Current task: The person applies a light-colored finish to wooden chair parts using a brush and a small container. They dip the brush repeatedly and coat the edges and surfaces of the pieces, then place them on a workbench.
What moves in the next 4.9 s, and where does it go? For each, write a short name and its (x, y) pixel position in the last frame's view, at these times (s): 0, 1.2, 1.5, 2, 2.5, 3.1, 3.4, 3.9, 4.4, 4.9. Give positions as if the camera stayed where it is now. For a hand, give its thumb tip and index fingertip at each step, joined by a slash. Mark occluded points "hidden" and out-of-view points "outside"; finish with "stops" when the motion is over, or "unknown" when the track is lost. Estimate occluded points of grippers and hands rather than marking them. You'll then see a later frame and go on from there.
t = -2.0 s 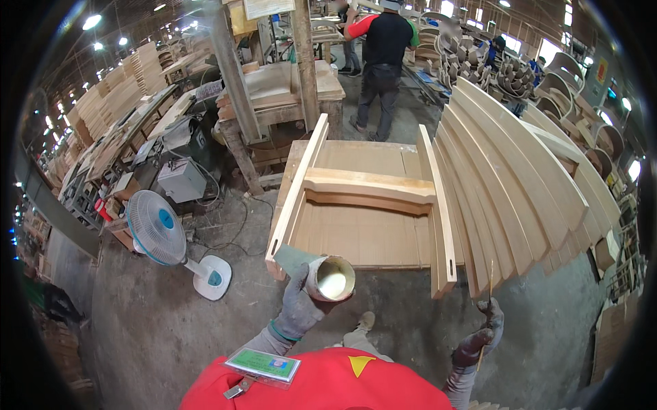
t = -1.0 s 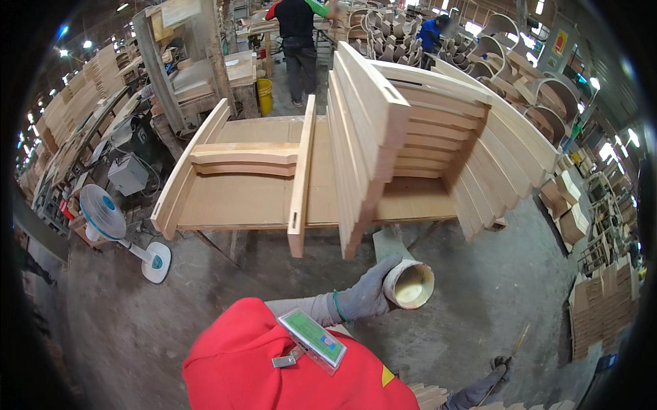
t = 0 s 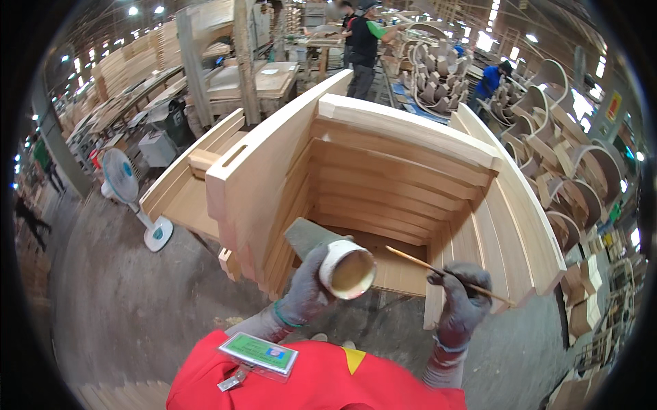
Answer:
white glue cup: (347, 271) (223, 308) (219, 304) (222, 294) (214, 300) (209, 305) (231, 283) (204, 290) (191, 307) (187, 311)
thin wooden brush: (450, 276) (301, 283) (297, 297) (298, 281) (296, 307) (308, 322) (275, 261) (257, 87) (249, 89) (260, 71)
flat gray-green scraper: (307, 237) (166, 325) (171, 328) (168, 317) (163, 329) (193, 356) (187, 320) (161, 318) (155, 334) (155, 338)
left hand: (321, 246)/(349, 240) (185, 324)/(186, 285) (230, 310)/(181, 312) (238, 300)/(189, 297) (244, 303)/(182, 306) (236, 304)/(192, 330) (196, 318)/(201, 279) (191, 305)/(187, 270) (170, 328)/(169, 293) (229, 305)/(169, 299)
right hand: (448, 280)/(456, 273) (286, 290)/(285, 278) (278, 308)/(271, 303) (286, 292)/(280, 279) (300, 312)/(299, 300) (322, 323)/(318, 321) (293, 251)/(287, 240) (270, 45)/(263, 55) (249, 58)/(243, 70) (252, 46)/(254, 58)

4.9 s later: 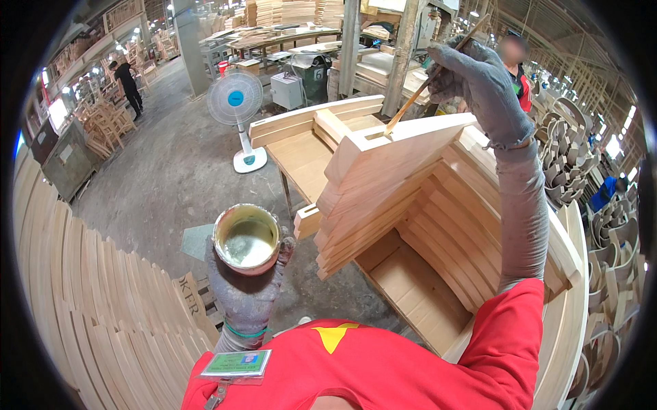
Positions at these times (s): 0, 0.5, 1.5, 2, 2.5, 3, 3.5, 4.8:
white glue cup: (246, 239) (245, 240) (236, 247) (386, 259) (461, 287) (485, 285) (497, 298) (478, 314)
thin wooden brush: (436, 74) (400, 72) (432, 78) (492, 247) (501, 339) (496, 359) (475, 385) hidden
flat gray-green scraper: (198, 241) (197, 243) (184, 250) (323, 220) (422, 223) (453, 223) (475, 240) (482, 269)
left hand: (289, 258)/(237, 219) (282, 254)/(233, 221) (209, 257)/(222, 222) (328, 232)/(377, 219) (440, 238)/(482, 239) (469, 238)/(493, 236) (489, 267)/(505, 259) (475, 323)/(491, 297)
right hand: (439, 48)/(433, 58) (391, 63)/(389, 72) (438, 62)/(424, 63) (531, 255)/(534, 245) (502, 340)/(516, 337) (505, 371)/(514, 365) (471, 392)/(483, 393) unknown

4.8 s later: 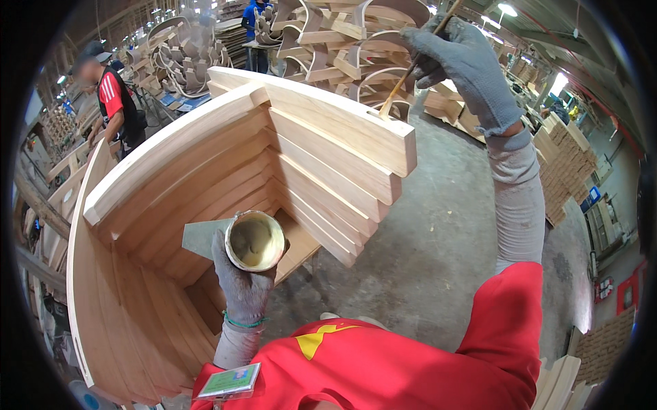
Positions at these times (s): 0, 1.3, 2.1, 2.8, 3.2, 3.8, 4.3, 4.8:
white glue cup: (255, 242) (243, 249) (153, 200) (122, 159) (215, 200) (274, 237) (258, 232) (259, 229)
thin wooden brush: (419, 57) (378, 53) (480, 120) (380, 135) (442, 121) (352, 230) (352, 247) (366, 265)
flat gray-green scraper: (203, 237) (192, 249) (115, 224) (91, 184) (157, 201) (190, 240) (185, 255) (200, 255)
H-shaped wooden chair frame: (169, 138) (169, 138) (169, 138) (170, 122) (159, 127) stops
left hand: (263, 246)/(238, 223) (219, 249)/(220, 230) (126, 210)/(135, 183) (106, 162)/(113, 145) (185, 203)/(195, 176) (215, 238)/(247, 188) (202, 243)/(222, 197) (218, 242)/(229, 195)
right hand: (410, 31)/(416, 42) (360, 53)/(376, 59) (479, 130)/(466, 112) (349, 143)/(353, 128) (429, 104)/(402, 90) (350, 231)/(354, 217) (366, 246)/(374, 232) (373, 267)/(384, 255)

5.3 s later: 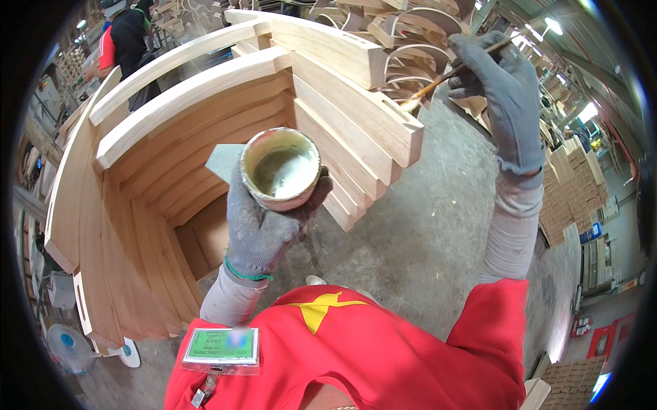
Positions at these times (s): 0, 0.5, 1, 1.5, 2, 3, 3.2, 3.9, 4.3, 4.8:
white glue cup: (280, 169) (256, 175) (252, 176) (252, 176) (245, 179) (245, 184) (207, 212) (172, 228) (152, 260) (160, 332)
thin wooden brush: (459, 70) (456, 66) (432, 53) (410, 54) (422, 50) (373, 174) (308, 188) (290, 251) (250, 250) (118, 237)
flat gray-green scraper: (224, 161) (202, 168) (199, 169) (197, 169) (188, 173) (169, 183) (139, 242) (136, 290) (140, 323) (140, 371)
left hand: (313, 187)/(287, 143) (273, 181)/(259, 151) (250, 173)/(255, 154) (260, 175)/(252, 153) (275, 187)/(245, 152) (204, 183)/(213, 152) (164, 227)/(160, 176) (140, 272)/(128, 210) (133, 303)/(113, 248) (143, 357)/(133, 318)
right hand: (464, 43)/(457, 48) (436, 50)/(444, 59) (419, 37)/(428, 48) (396, 61)/(397, 55) (406, 65)/(400, 60) (367, 181)/(380, 153) (286, 198)/(288, 184) (295, 272)/(295, 255) (272, 247)/(276, 230) (104, 208)/(106, 210)

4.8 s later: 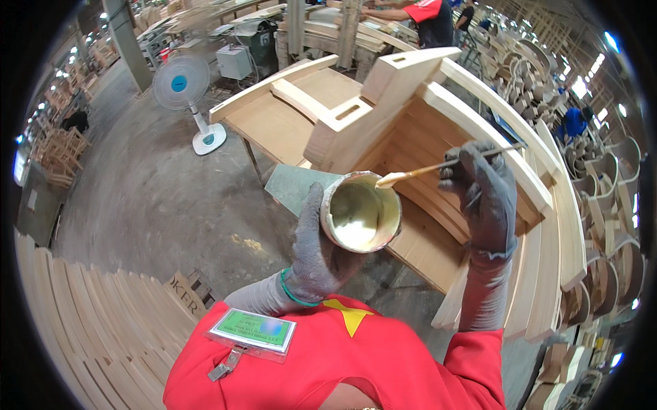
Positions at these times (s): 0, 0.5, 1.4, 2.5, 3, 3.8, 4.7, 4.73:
white glue cup: (360, 212) (320, 195) (288, 200) (279, 205) (302, 242) (357, 251) (328, 274) (328, 274)
thin wooden brush: (450, 164) (394, 58) (381, 47) (399, 65) (447, 186) (426, 274) (407, 279) (404, 280)
flat gray-green scraper: (293, 187) (251, 181) (227, 181) (216, 187) (282, 199) (316, 223) (330, 234) (330, 233)
left hand: (318, 192)/(357, 177) (274, 183)/(316, 162) (254, 186)/(296, 167) (251, 197)/(279, 175) (288, 222)/(323, 214) (358, 265)/(347, 233) (309, 250)/(343, 248) (309, 252)/(342, 248)
right hand: (477, 152)/(464, 147) (403, 34)/(392, 38) (362, 48)/(363, 51) (428, 31)/(420, 24) (475, 182)/(466, 172) (419, 284)/(421, 279) (425, 273)/(424, 268) (420, 276)/(419, 269)

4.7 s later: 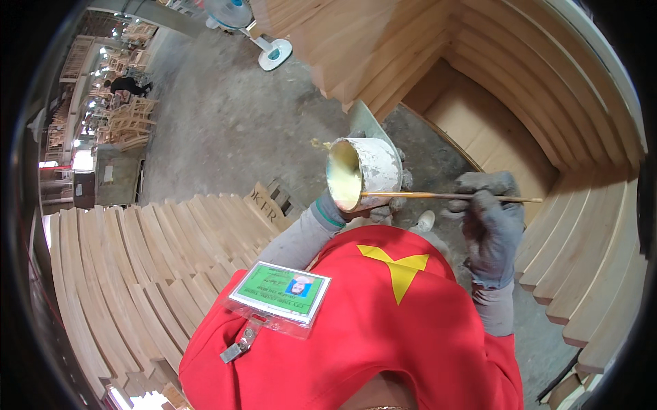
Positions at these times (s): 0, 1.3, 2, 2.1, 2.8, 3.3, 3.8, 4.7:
white glue cup: (362, 174) (333, 169) (349, 177) (349, 179) (395, 173) (340, 164) (281, 157) (256, 170)
thin wooden brush: (452, 196) (436, 151) (425, 159) (446, 141) (463, 138) (541, 81) outside outside
flat gray-green scraper: (364, 122) (303, 117) (301, 127) (303, 124) (385, 99) (296, 112) (240, 134) (216, 148)
left hand: (338, 146)/(380, 141) (285, 138)/(351, 127) (297, 140)/(369, 130) (297, 137)/(377, 130) (381, 131)/(408, 136) (303, 126)/(365, 119) (250, 149)/(291, 122) (224, 164)/(259, 128)
right hand: (476, 195)/(477, 183) (430, 171)/(447, 162) (421, 164)/(432, 156) (444, 144)/(447, 135) (460, 128)/(443, 117) (556, 93)/(544, 60) outside outside

